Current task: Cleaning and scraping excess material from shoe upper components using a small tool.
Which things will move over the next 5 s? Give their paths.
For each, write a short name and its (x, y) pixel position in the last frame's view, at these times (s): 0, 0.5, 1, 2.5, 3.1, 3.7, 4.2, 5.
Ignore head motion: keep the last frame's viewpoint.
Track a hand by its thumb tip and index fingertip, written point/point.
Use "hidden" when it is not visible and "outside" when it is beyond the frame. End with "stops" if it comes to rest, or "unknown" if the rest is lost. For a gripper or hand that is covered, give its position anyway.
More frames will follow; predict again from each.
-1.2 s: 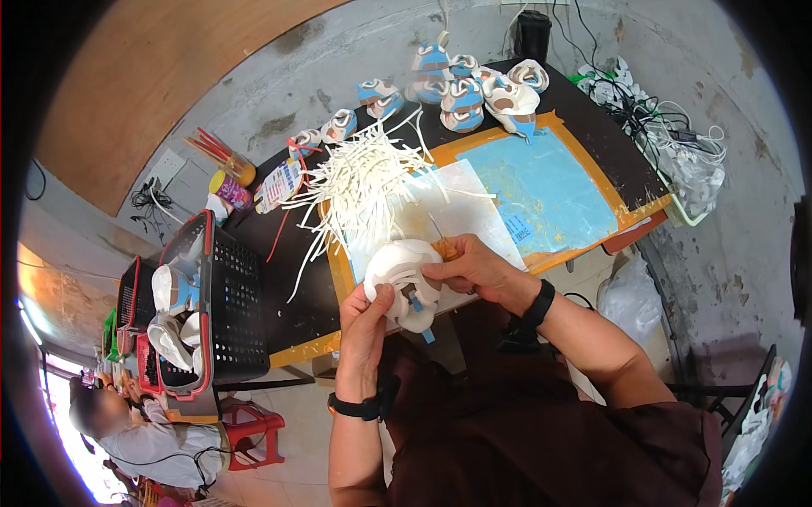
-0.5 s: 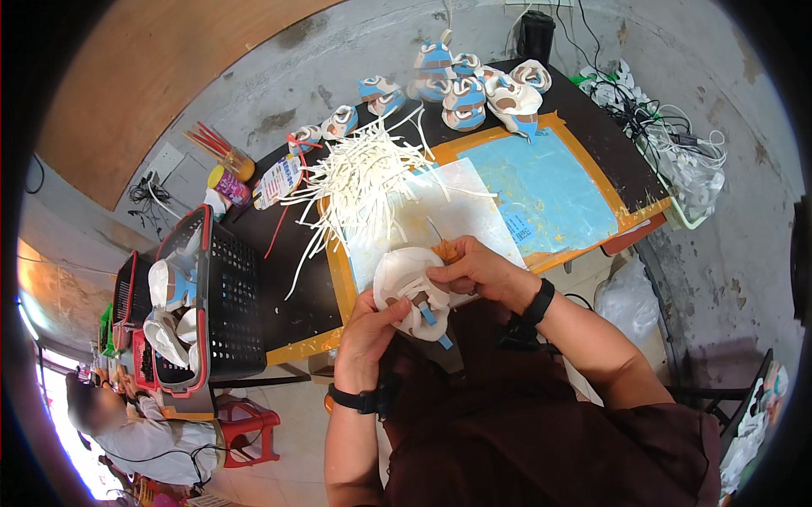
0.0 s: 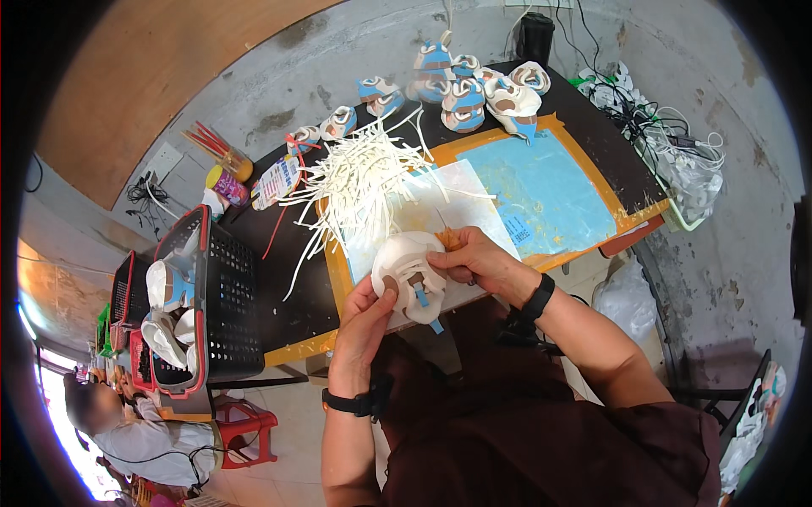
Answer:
small awl with orange-brown handle: (448, 236) (444, 241) (445, 240) (451, 236) (455, 247) (439, 262) (427, 268) (450, 250)
left hand: (394, 288)/(399, 266) (405, 298)/(405, 270) (407, 287)/(389, 256) (397, 278)/(386, 263) (415, 290)/(407, 269) (413, 288)/(406, 269) (416, 290)/(409, 269) (406, 285)/(404, 271)
right hand: (429, 255)/(427, 257) (423, 266)/(424, 264) (424, 266)/(424, 260) (433, 258)/(430, 256) (434, 265)/(437, 252) (429, 282)/(429, 276) (424, 278)/(429, 270) (435, 277)/(448, 272)

